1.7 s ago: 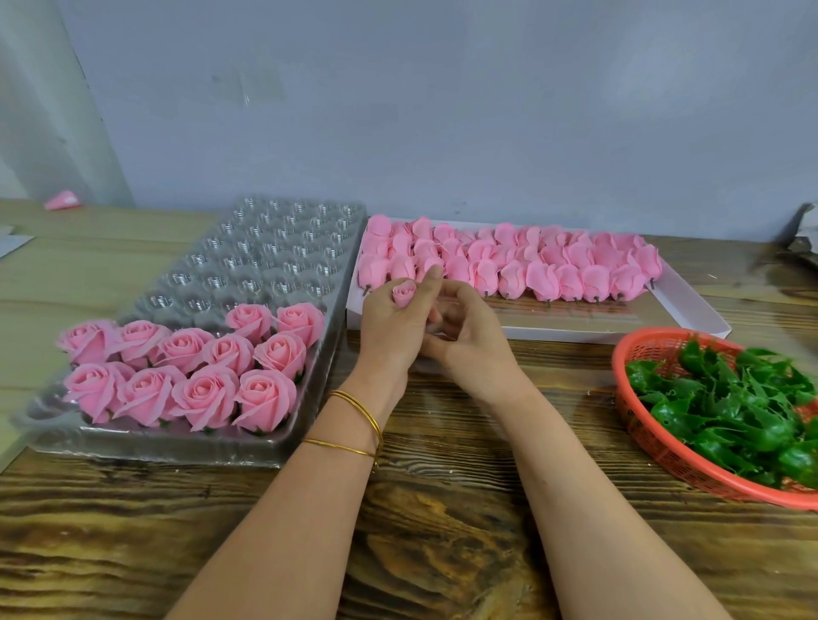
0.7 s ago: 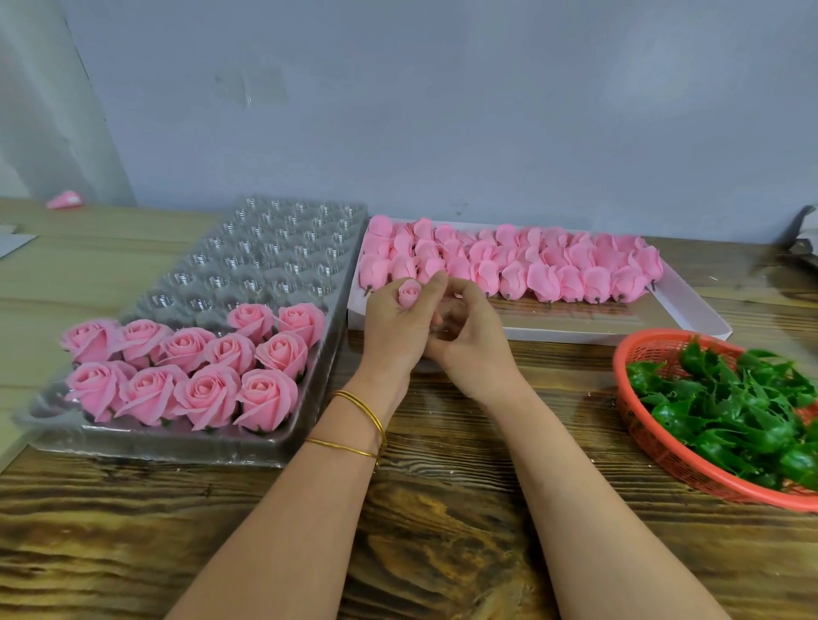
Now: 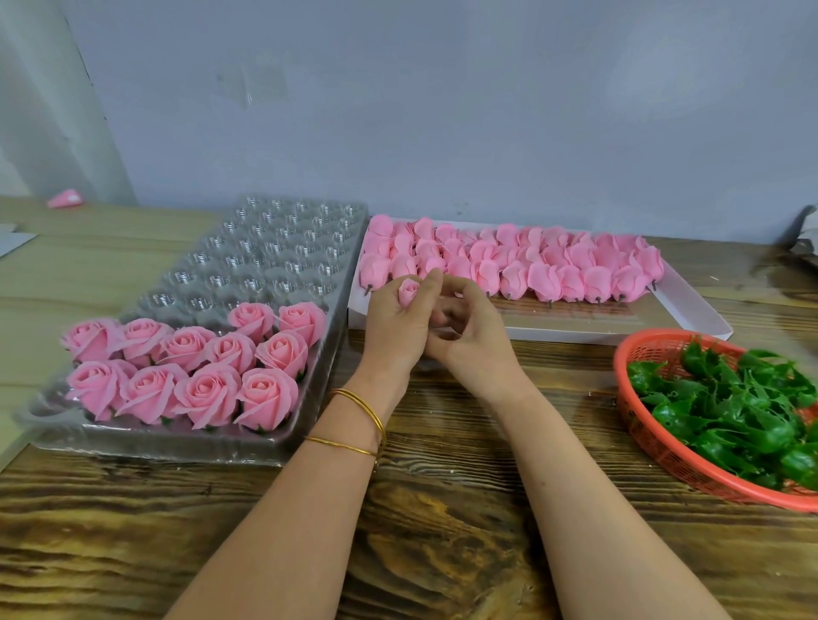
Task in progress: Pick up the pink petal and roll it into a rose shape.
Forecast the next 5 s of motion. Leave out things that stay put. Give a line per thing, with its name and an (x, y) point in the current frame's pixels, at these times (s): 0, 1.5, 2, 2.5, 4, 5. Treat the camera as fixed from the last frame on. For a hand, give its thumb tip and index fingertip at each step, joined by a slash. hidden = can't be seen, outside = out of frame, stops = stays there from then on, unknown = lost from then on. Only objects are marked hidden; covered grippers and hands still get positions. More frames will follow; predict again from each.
pink rose bud: (409, 293) (426, 313) (424, 311) (411, 297) (415, 296) (429, 314)
left hand: (438, 269)/(449, 300) (466, 297)/(471, 306) (462, 295)/(471, 305) (445, 272)/(444, 301) (457, 276)/(457, 294) (462, 295)/(471, 295)
right hand: (414, 336)/(429, 287) (424, 305)/(427, 293) (428, 299)/(423, 299) (429, 341)/(424, 309) (420, 332)/(411, 298) (427, 304)/(430, 304)

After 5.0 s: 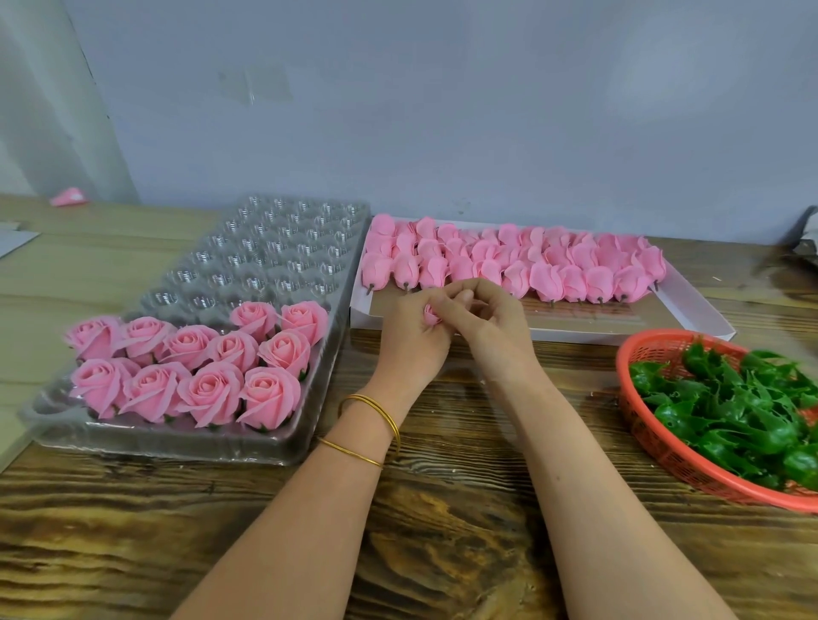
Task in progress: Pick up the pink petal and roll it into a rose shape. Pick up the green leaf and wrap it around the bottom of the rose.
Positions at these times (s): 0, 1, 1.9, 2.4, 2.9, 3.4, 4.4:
left hand: (464, 295)/(474, 295) (451, 281)/(425, 321) stops
right hand: (429, 304)/(433, 304) (653, 322)/(631, 323) (658, 391)/(624, 343) unknown

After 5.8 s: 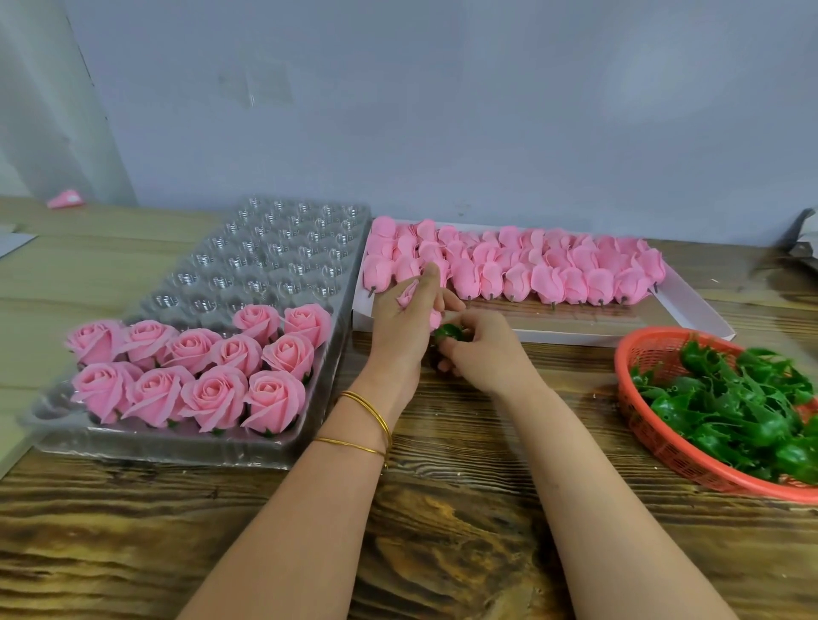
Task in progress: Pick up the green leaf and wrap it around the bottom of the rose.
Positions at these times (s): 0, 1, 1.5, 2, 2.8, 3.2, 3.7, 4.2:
green leaf calyx: (449, 334) (435, 334) (432, 334) (433, 332) (434, 328) (430, 333) (431, 327) (430, 325)
left hand: (434, 264)/(442, 309) (431, 264)/(441, 311) (430, 261)/(440, 310) (429, 264)/(437, 308) (433, 269)/(453, 304) (432, 269)/(456, 299) (429, 267)/(441, 308) (431, 266)/(451, 301)
right hand: (446, 343)/(434, 342) (451, 353)/(421, 326) (437, 336)/(424, 320) (438, 341)/(424, 319) (441, 330)/(425, 317) (435, 336)/(424, 317) (432, 334)/(430, 319) (432, 327)/(424, 317)

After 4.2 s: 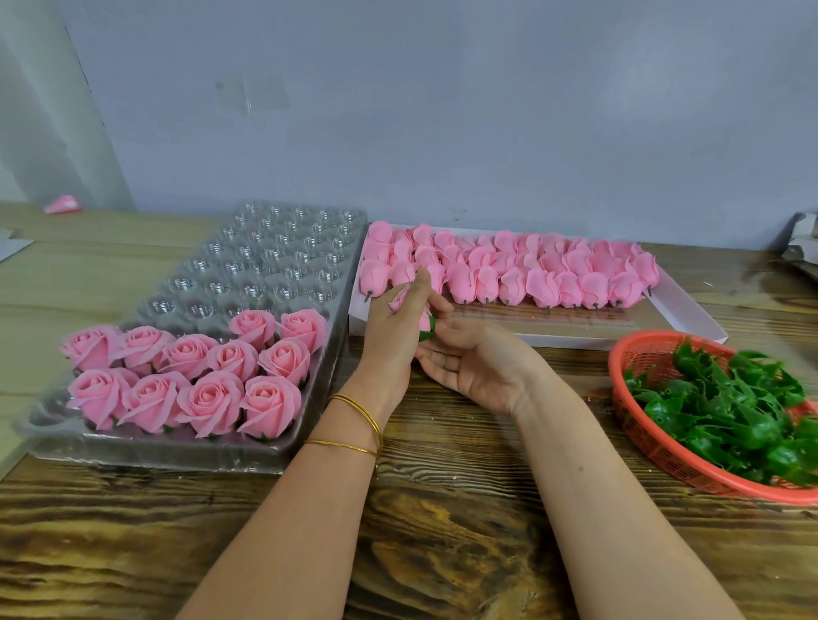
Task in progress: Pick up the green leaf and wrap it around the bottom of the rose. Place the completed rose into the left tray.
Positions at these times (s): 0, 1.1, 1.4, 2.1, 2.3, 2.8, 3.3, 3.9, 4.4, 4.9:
pink rose bud: (410, 306) (408, 303) (410, 305) (413, 306) (413, 307) (410, 311) (415, 310) (415, 312) (420, 315) (431, 300)
green leaf calyx: (426, 330) (425, 327) (426, 329) (424, 331) (424, 332) (422, 332) (423, 332) (418, 335) (417, 346) hidden
left hand: (426, 271)/(446, 306) (424, 269)/(438, 315) (429, 274)/(447, 308) (433, 276)/(457, 294) (432, 278)/(444, 316) (427, 279)/(428, 318) (435, 281)/(458, 286) (433, 280)/(458, 295) (443, 287)/(462, 309) (480, 315)/(454, 302)

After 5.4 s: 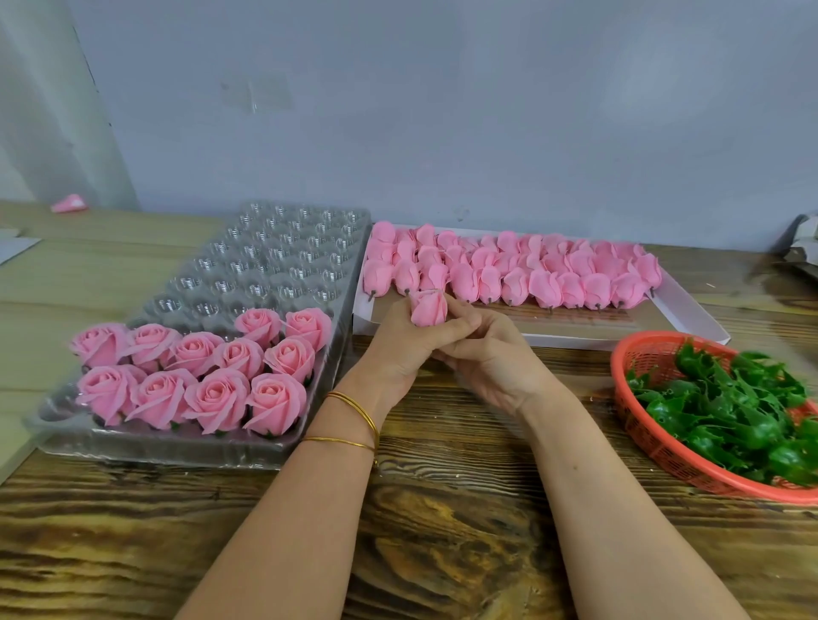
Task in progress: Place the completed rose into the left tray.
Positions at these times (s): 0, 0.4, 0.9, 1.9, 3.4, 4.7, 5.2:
pink rose bud: (428, 308) (429, 312) (424, 308) (448, 329) (443, 315) (465, 350) (454, 345)
left hand: (476, 323)/(474, 317) (481, 319)/(473, 325) (467, 301)/(467, 308) (469, 322)/(476, 323) (455, 307)/(462, 326) (483, 391)/(475, 375) (484, 383)/(486, 365)
right hand: (429, 346)/(416, 304) (432, 347)/(415, 316) (433, 344)/(420, 305) (449, 294)/(437, 310) (417, 309)/(415, 307) (442, 301)/(426, 326) (438, 297)/(410, 320)

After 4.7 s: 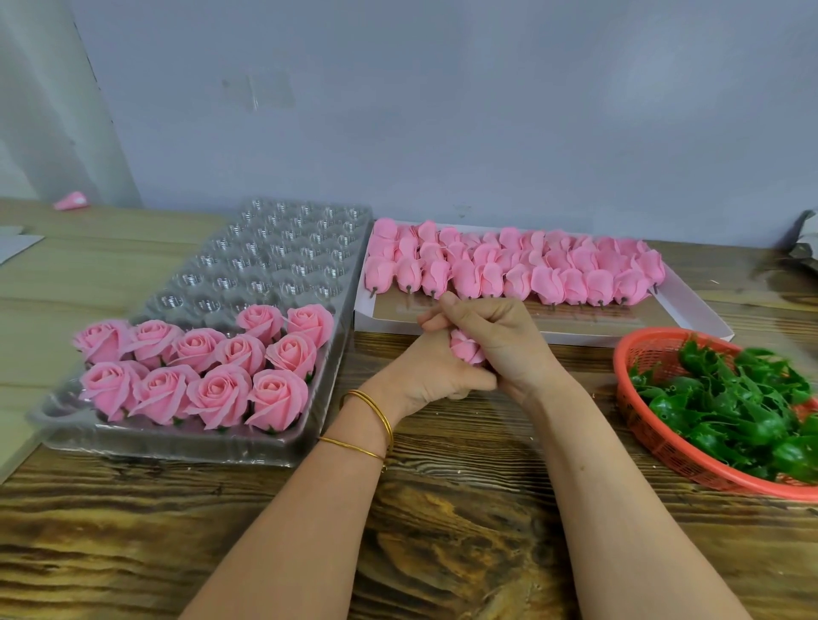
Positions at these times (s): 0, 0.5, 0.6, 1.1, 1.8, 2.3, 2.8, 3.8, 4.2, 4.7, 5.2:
pink rose bud: (467, 346) (456, 341) (456, 341) (460, 334) (452, 324) (455, 332) (450, 340) (451, 313) (446, 314) (453, 324) (441, 318)
left hand: (485, 387)/(477, 371) (486, 380)/(488, 361) (486, 379)/(490, 361) (482, 368)/(491, 342) (474, 330)/(480, 337) (475, 343)/(476, 339) (458, 334)/(465, 338) (448, 309)/(458, 331) (451, 311)/(464, 327) (478, 328)/(484, 325) (462, 309)/(472, 321)
right hand: (444, 297)/(428, 322) (440, 293)/(412, 316) (438, 297)/(411, 316) (429, 317)/(411, 317) (412, 325)/(416, 300) (460, 286)/(437, 305) (446, 305)/(438, 326) (416, 306)/(410, 299) (414, 330)/(412, 304) (456, 276)/(433, 291) (438, 285)/(414, 296)

